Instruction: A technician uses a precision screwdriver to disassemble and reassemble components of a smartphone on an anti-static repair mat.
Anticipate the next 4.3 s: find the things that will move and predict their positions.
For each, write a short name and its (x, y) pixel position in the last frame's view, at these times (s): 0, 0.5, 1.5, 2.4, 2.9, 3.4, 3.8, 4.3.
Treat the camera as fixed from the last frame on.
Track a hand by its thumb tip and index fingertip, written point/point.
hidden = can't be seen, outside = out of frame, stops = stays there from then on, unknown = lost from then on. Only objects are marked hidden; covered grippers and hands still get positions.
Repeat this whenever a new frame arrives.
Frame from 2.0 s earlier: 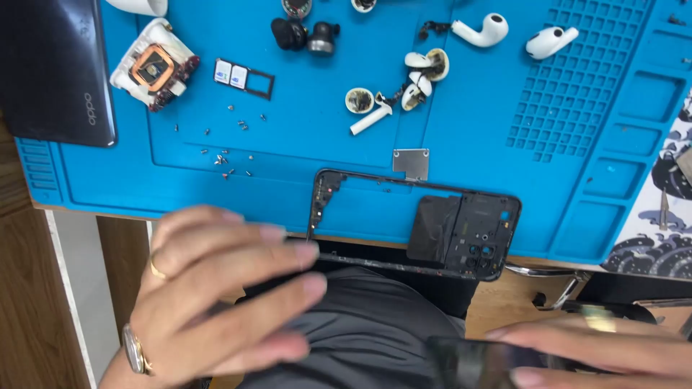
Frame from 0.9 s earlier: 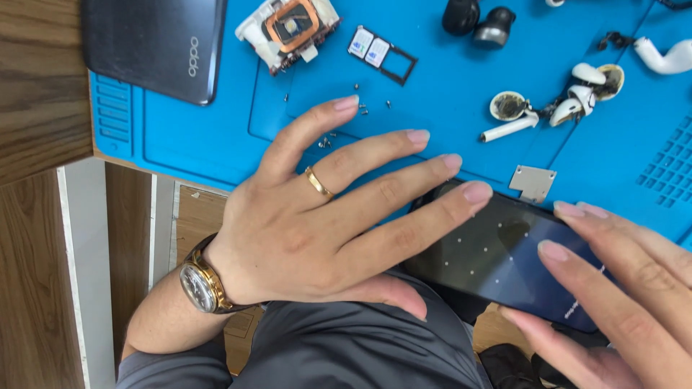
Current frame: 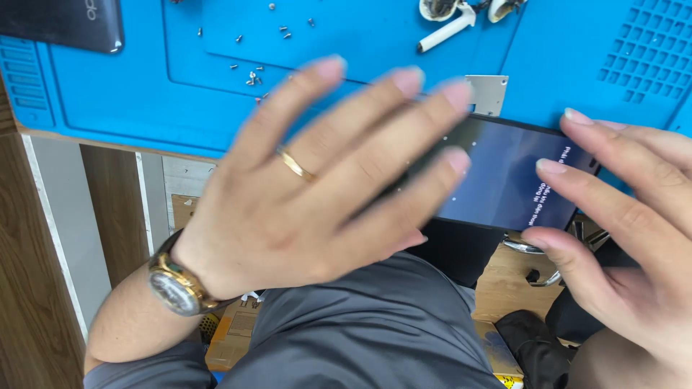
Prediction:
black smartphone: (487, 173) (481, 175) (467, 178) (468, 188) (465, 184) (464, 183) (468, 184) (468, 241)
left hand: (445, 209)/(458, 153) (444, 226)/(484, 186) (459, 252)/(466, 189) (465, 251)/(471, 191) (475, 254)/(472, 189) (458, 230)/(470, 189) (452, 236)/(473, 188) (459, 295)/(482, 264)
right hand: (527, 235)/(546, 162) (473, 235)/(504, 202) (502, 251)/(511, 224) (533, 270)/(543, 232) (519, 261)/(530, 235) (460, 254)/(507, 229) (456, 265)/(504, 227) (554, 255)/(587, 189)

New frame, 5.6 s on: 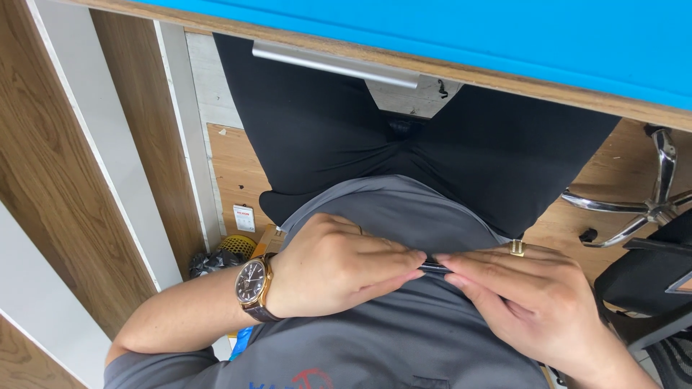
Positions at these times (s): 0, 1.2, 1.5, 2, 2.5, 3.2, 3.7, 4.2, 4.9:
black smartphone: (432, 267) (434, 261) (441, 264) (464, 234) (462, 230) (458, 231) (455, 229) stops
left hand: (413, 276)/(418, 261) (404, 271)/(418, 254) (406, 275)/(424, 266) (440, 239)/(450, 218) (436, 236)/(441, 217) (434, 231)/(444, 215) (430, 228)/(443, 211) (431, 229)/(431, 214) (427, 223)/(441, 207)
right hand: (450, 281)/(445, 262) (466, 271)/(459, 257) (483, 274)/(492, 233) (526, 228)/(540, 205) (532, 224)/(529, 198) (528, 223)/(526, 194) (525, 220)/(524, 191) (524, 214)/(523, 183) (521, 214)/(521, 185)

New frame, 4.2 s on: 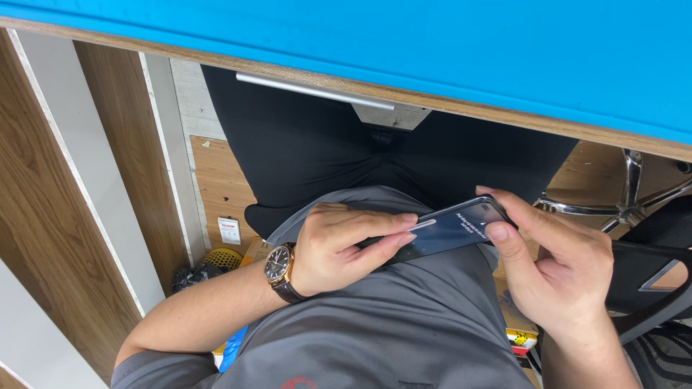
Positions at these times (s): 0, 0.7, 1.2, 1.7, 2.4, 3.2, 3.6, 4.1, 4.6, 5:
black smartphone: (432, 236) (433, 234) (442, 250) (435, 247) (438, 261) (437, 269) (441, 255) (451, 260) (468, 276) (486, 278)
left hand: (410, 239)/(409, 225) (405, 234)/(417, 218) (434, 270)/(437, 206) (426, 260)/(442, 235) (395, 277)/(392, 172) (416, 268)/(436, 253) (419, 252)/(438, 230) (417, 265)/(441, 266) (408, 282)/(430, 282) (402, 315)/(432, 218)
right hand: (494, 222)/(493, 192) (492, 222)/(491, 195) (519, 253)/(508, 231) (476, 256)/(495, 212) (465, 275)/(465, 257) (454, 282)/(476, 256) (468, 255)/(469, 237) (503, 276)/(498, 253) (559, 304)/(537, 265) (520, 321)/(523, 284)

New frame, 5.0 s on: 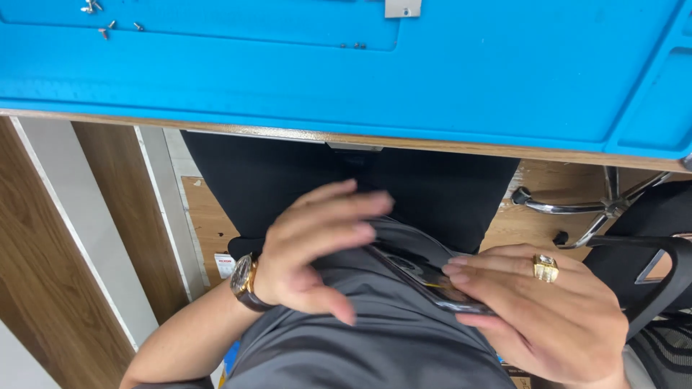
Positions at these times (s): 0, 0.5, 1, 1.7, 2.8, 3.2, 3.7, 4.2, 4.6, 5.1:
black smartphone: (427, 281) (435, 267) (400, 240) (407, 258) (395, 258) (370, 299) (247, 242) (225, 223) (234, 234) (273, 276)
left hand: (352, 322)/(372, 231) (420, 270)/(439, 247) (360, 232)/(354, 210) (397, 260)/(406, 253) (332, 274)/(362, 235) (346, 359)/(398, 257) (215, 323)/(282, 226) (200, 292)/(253, 204) (225, 276)/(264, 214) (250, 307)/(299, 277)
right hand: (457, 318)/(461, 284) (449, 271)/(455, 263) (427, 258)/(431, 231) (435, 267)/(431, 249) (482, 282)/(475, 261) (401, 339)/(391, 318) (188, 38)/outside outside outside (346, 252)/(352, 252)

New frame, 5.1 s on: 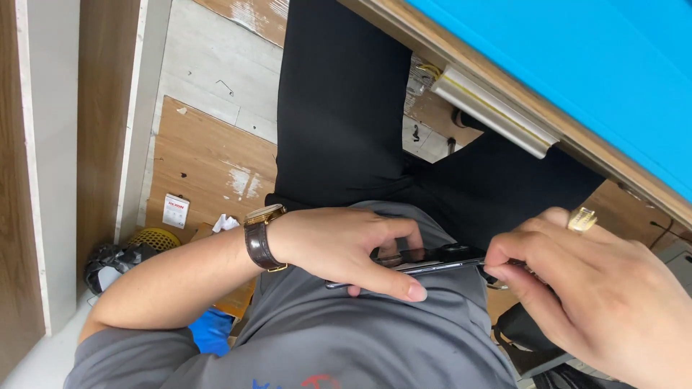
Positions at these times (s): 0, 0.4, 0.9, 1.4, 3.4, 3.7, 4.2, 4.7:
black smartphone: (411, 265) (410, 268) (407, 268) (415, 272) (688, 349) outside outside (384, 92)
left hand: (419, 296)/(413, 270) (420, 297)/(413, 273) (421, 300)/(411, 275) (423, 302)/(418, 281) (679, 376)/(598, 311) outside outside (411, 120)/(422, 100)
right hand: (505, 264)/(497, 264) (490, 270)/(485, 268) (500, 274)/(481, 270) (493, 291)/(481, 281) outside outside unknown

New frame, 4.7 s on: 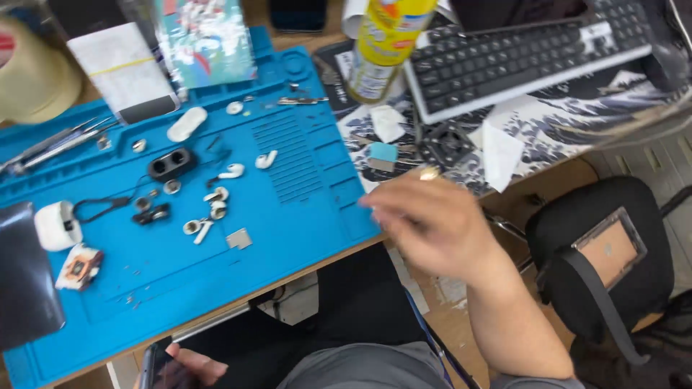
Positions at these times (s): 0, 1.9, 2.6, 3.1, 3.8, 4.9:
black smartphone: (160, 367) (276, 345) (158, 373) (153, 369) (152, 373) (151, 377)
black precision screwdriver: hidden (434, 242) (189, 290) (173, 329) (165, 373) (156, 384)
left hand: (182, 363)/(199, 341) (276, 359)/(254, 325) (154, 388)/(156, 365) (151, 387)/(152, 364) outside/(153, 378) outside/(153, 381)
right hand: (380, 212)/(368, 205) (435, 211)/(408, 217) (163, 295)/(194, 270) (144, 351)/(196, 305) (163, 382)/(162, 362) outside/(154, 365)

